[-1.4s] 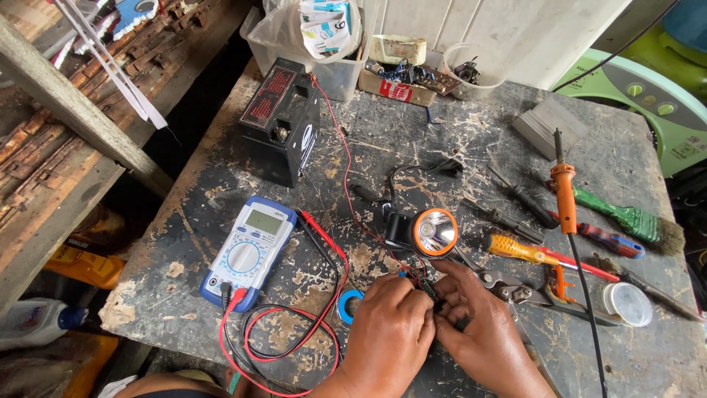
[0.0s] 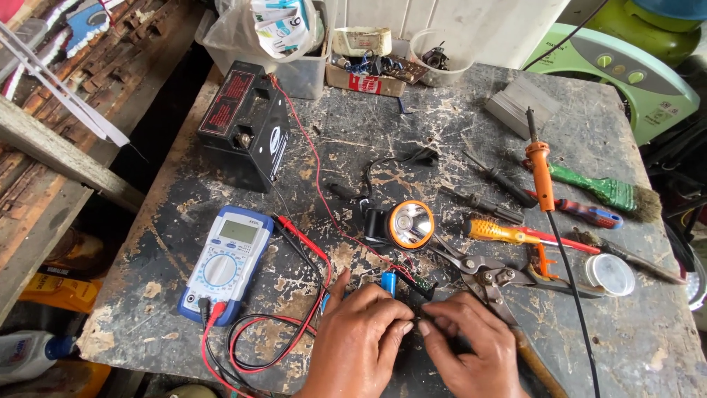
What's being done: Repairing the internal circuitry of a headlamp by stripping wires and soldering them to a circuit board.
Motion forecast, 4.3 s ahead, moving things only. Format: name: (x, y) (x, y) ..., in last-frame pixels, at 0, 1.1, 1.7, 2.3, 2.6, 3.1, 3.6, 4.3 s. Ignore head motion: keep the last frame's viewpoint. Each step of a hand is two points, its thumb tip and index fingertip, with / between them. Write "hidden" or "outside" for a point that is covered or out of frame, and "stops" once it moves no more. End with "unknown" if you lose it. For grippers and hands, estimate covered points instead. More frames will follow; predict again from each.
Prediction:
thin black wire: (416, 321) (415, 327) (412, 326) (414, 326) (416, 329) (426, 329) (423, 321) (366, 316)
left hand: (407, 321)/(408, 318) (401, 318)/(400, 318) (391, 320)/(407, 309) (395, 334)/(412, 305) (382, 325)/(397, 293) (415, 333)/(416, 334) (411, 329)/(408, 330) (356, 291)/(358, 284)
right hand: (423, 322)/(424, 310) (427, 333)/(427, 329) (430, 330)/(428, 324) (433, 330)/(431, 325) (435, 329)/(434, 326) (436, 332)/(433, 332) (432, 332)/(431, 318) (433, 328)/(431, 332)

